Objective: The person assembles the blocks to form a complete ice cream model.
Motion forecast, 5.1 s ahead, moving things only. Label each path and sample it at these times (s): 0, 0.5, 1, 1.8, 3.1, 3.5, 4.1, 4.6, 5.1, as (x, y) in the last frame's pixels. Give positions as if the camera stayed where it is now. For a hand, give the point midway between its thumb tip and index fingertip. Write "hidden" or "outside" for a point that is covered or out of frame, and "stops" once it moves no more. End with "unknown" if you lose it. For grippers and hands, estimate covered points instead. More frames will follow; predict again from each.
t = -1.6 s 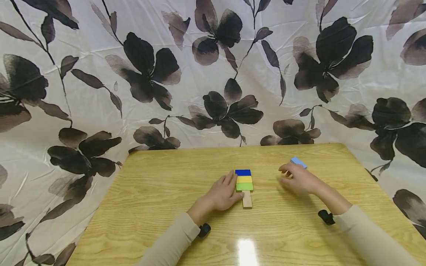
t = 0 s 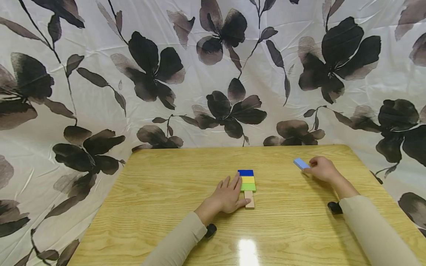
light blue block: (302, 164) (302, 164) (302, 164) (298, 164) (278, 164) (273, 164) (263, 165) (255, 165) (251, 166)
right hand: (299, 165) (298, 168) (297, 169) (294, 168) (275, 167) (271, 167) (260, 167) (253, 167) (248, 167)

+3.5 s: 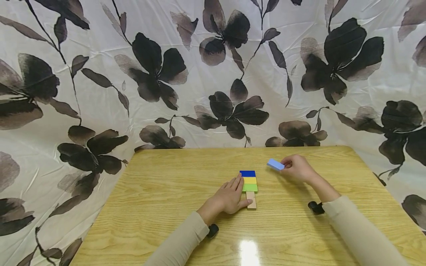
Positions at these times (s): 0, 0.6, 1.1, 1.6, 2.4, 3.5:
light blue block: (276, 165) (265, 165) (257, 166) (253, 167) (248, 168) hidden
right hand: (273, 168) (262, 168) (255, 167) (250, 167) (247, 167) unknown

